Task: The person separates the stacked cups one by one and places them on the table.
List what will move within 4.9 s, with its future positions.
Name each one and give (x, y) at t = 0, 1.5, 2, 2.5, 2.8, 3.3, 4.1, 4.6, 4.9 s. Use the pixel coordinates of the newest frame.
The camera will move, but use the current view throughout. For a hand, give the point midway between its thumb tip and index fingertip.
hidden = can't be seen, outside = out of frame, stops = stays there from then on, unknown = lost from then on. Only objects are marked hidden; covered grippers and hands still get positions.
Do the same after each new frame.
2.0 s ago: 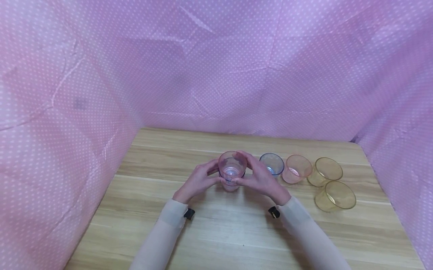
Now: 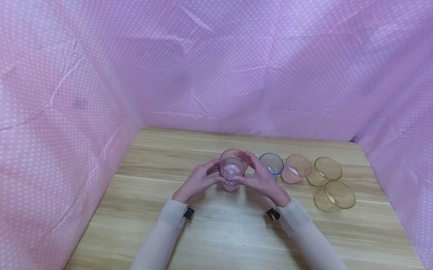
pink translucent plastic cup: (233, 164) (246, 159) (252, 162) (260, 164) (264, 165) (271, 168) (279, 172) (285, 178) (288, 181)
right hand: (234, 166) (249, 162) (255, 164) (262, 166) (266, 168) (274, 172) (282, 176) (288, 181) (291, 185)

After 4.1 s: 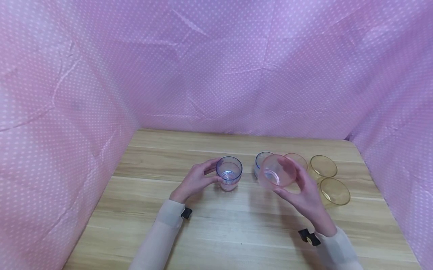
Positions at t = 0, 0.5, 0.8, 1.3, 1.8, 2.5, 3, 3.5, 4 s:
pink translucent plastic cup: (276, 173) (282, 178) (285, 181) (290, 185) (293, 189) (295, 192) (296, 194) stops
right hand: (279, 177) (285, 181) (288, 185) (293, 189) (297, 192) (299, 196) stops

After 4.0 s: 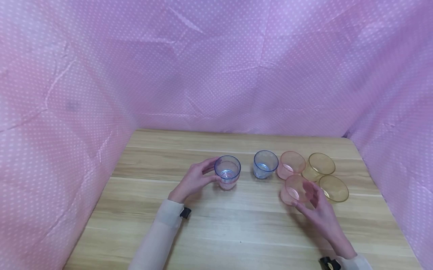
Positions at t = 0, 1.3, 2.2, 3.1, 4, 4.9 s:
right hand: (300, 194) (278, 181) (240, 168) (229, 169) stops

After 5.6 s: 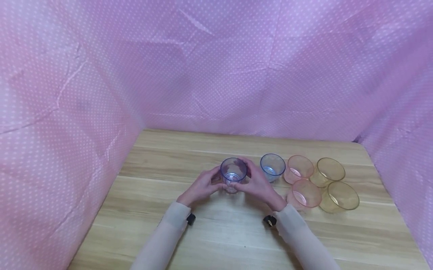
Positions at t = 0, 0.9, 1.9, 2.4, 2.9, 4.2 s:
blue translucent plastic cup: (233, 172) (238, 169) (262, 185) (264, 196) (266, 197) (277, 197)
right hand: (232, 173) (237, 170) (262, 187) (265, 198) (267, 199) (277, 197)

